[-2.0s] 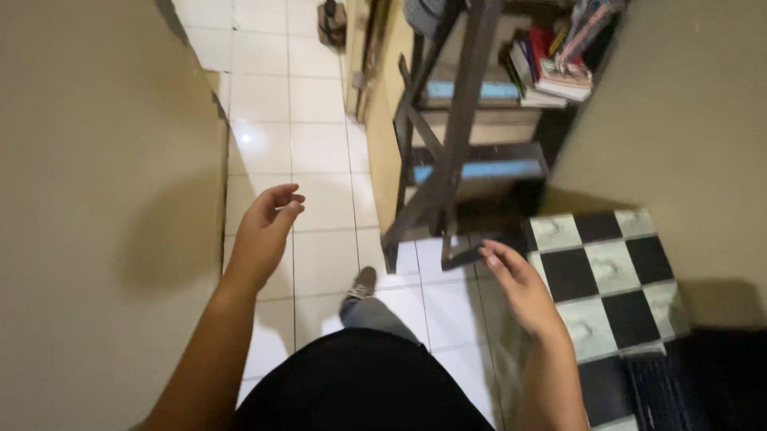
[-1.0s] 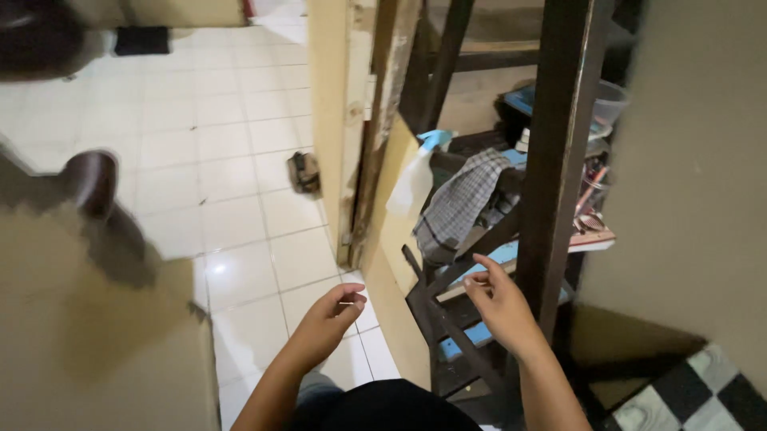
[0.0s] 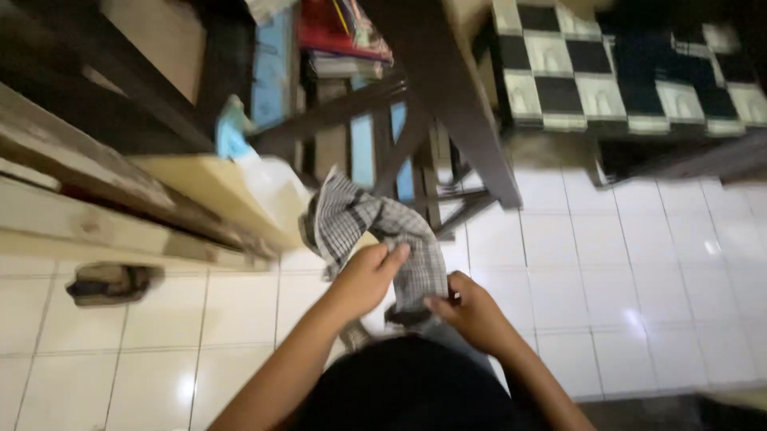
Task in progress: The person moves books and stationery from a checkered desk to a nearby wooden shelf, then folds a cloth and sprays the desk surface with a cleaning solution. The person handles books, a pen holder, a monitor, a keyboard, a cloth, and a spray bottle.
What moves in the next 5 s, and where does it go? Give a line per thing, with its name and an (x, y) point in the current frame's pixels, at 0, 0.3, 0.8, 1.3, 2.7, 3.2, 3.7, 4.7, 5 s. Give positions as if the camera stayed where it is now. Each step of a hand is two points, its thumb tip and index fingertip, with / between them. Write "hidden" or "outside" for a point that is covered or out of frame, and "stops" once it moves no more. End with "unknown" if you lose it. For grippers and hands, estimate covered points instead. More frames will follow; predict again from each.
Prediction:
gray checkered cloth: (383, 227) (402, 255) (430, 283) (446, 263) (490, 260) (496, 253) (495, 290) (485, 301) (468, 303)
left hand: (406, 250)/(390, 272) (412, 272)/(400, 281) (424, 267)/(437, 258) (358, 258)/(365, 242) (319, 188)/(333, 192) (417, 220)/(420, 217) (513, 277)/(513, 267) (502, 282)/(516, 277) (485, 278)/(495, 273)
right hand: (427, 303)/(443, 301) (442, 296)/(445, 274) (451, 284)/(450, 272) (552, 261)/(549, 251) (705, 270)/(683, 268) (647, 269)/(622, 268) (537, 286)/(538, 277) (515, 294)/(518, 278) (515, 285)/(516, 281)

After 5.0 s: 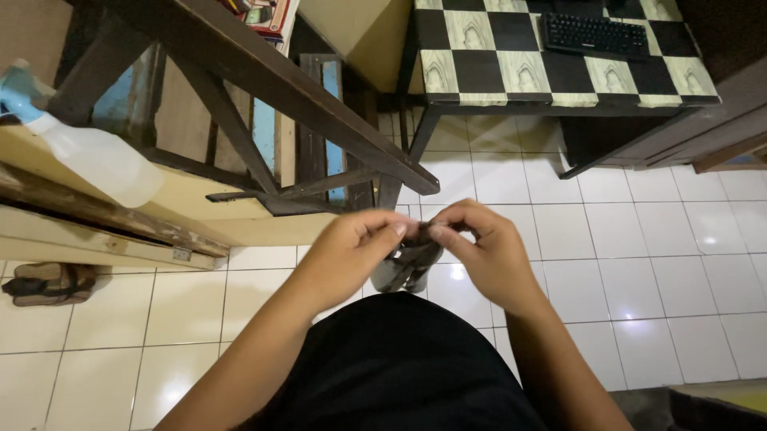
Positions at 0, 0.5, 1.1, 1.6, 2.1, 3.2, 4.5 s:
gray checkered cloth: (407, 257) (426, 230) (416, 233) (428, 207) (427, 231) (432, 235) (423, 224)
left hand: (400, 229)/(415, 224) (426, 257)/(406, 218) (349, 200)/(353, 189) (344, 188)/(335, 165) (361, 210)/(359, 198) (388, 211)/(399, 213) (372, 192)/(371, 201)
right hand: (435, 232)/(436, 228) (462, 211)/(463, 209) (502, 211)/(500, 210) (518, 200)/(519, 201) (524, 202)/(522, 201) (503, 211)/(462, 226) (493, 228)/(487, 228)

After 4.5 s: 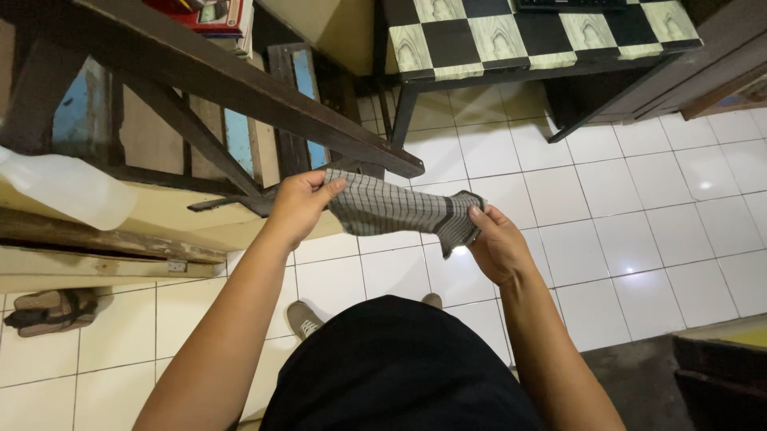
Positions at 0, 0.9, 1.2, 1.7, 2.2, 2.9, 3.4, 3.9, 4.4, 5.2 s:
gray checkered cloth: (401, 210) (389, 184) (391, 175) (394, 189) (409, 203) (378, 196) (410, 226) (406, 215) (399, 221) (405, 225)
left hand: (345, 182)/(346, 191) (313, 143)/(312, 125) (320, 143)/(315, 113) (322, 156)/(316, 151) (297, 130)/(357, 164) (364, 182)/(380, 171) (394, 213)/(412, 195) (395, 213)/(396, 189) (397, 195)/(403, 206) (398, 205)/(395, 202)
right hand: (472, 208)/(466, 208) (466, 188)/(463, 175) (480, 169)/(482, 167) (480, 186)/(473, 182) (494, 154)/(451, 163) (423, 230)/(432, 192) (424, 209)/(424, 203) (422, 211)/(423, 200) (406, 235)/(405, 224) (431, 222)/(425, 216)

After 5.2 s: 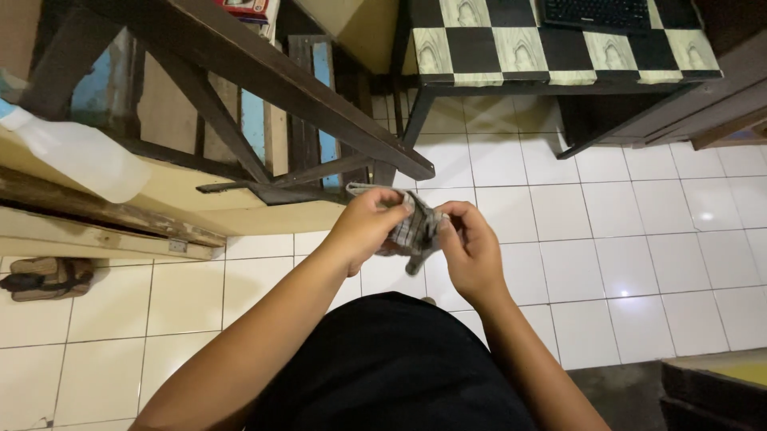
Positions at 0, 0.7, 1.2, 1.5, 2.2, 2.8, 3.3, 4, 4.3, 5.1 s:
gray checkered cloth: (413, 226) (411, 233) (418, 240) (409, 239) (402, 237) (421, 255) (429, 227) (397, 216) (392, 226) (399, 221)
left hand: (408, 206)/(405, 202) (411, 212)/(417, 213) (408, 214)/(412, 208) (410, 212)/(417, 210) (405, 218)/(397, 193) (409, 254)/(417, 224) (364, 228)/(375, 216) (331, 151)/(367, 172) (355, 220)/(371, 211) (355, 206)/(356, 190)
right hand: (440, 225)/(434, 219) (453, 240)/(453, 226) (439, 236)/(442, 214) (433, 223)/(436, 213) (418, 246)/(415, 229) (433, 234)/(431, 225) (507, 202)/(499, 197) (485, 177)/(448, 181) (436, 232)/(425, 216) (444, 229)/(445, 218)

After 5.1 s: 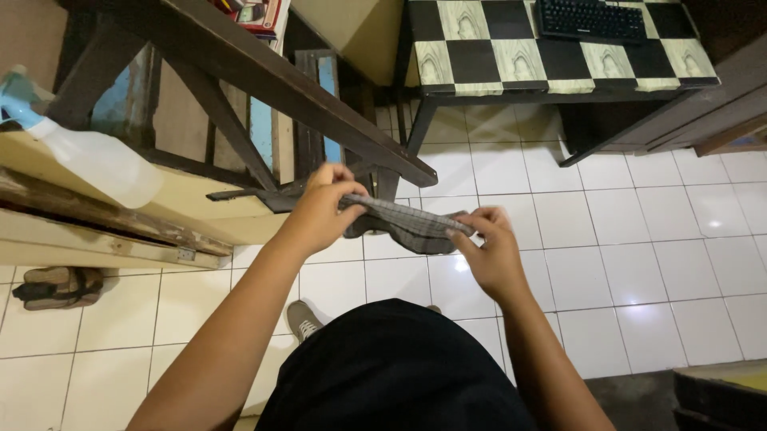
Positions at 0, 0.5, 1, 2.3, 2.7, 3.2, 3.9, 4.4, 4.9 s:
gray checkered cloth: (407, 224) (418, 227) (417, 224) (294, 267) (103, 297) (117, 299) (416, 283) (515, 261) (487, 192)
spray bottle with blue nozzle: (93, 160) (93, 160) (93, 160) (93, 160) (57, 206) (3, 203) (533, 346) outside (720, 157)
left hand: (364, 209)/(365, 194) (371, 194)/(399, 203) (370, 214)/(387, 204) (281, 267)/(294, 253) (108, 318)/(94, 297) (126, 316)/(110, 303) (397, 305)/(421, 280) (499, 275)/(521, 253) (474, 206)/(489, 188)
right hand: (452, 232)/(453, 221) (481, 213)/(458, 213) (463, 229)/(451, 221) (333, 231)/(331, 238) (169, 207)/(186, 158) (149, 216)/(164, 160) (476, 309)/(505, 282) (611, 287)/(614, 264) (590, 182)/(578, 175)

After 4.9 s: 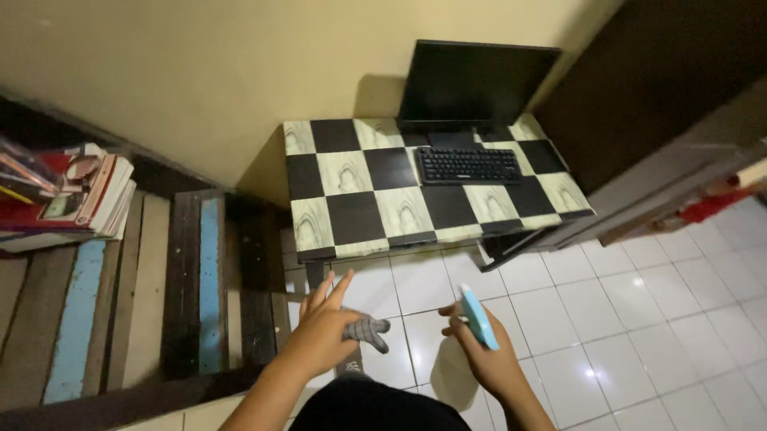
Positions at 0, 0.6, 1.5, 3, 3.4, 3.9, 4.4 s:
gray checkered cloth: (367, 330) (324, 272) (448, 213) (488, 224) (488, 257) (436, 324) (382, 288)
spray bottle with blue nozzle: (460, 357) (392, 208) (596, 172) (676, 151) (625, 169) (538, 201) (517, 217)
left hand: (353, 347)/(369, 325) (319, 289)/(326, 266) (437, 220)/(443, 210) (481, 229)/(484, 216) (485, 268)/(479, 255) (439, 336)/(437, 316) (380, 301)/(374, 279)
right hand: (452, 319)/(448, 307) (398, 219)/(397, 221) (514, 188)/(508, 202) (599, 175)/(588, 181) (513, 192)/(505, 204) (473, 191)/(465, 197) (511, 222)/(509, 220)

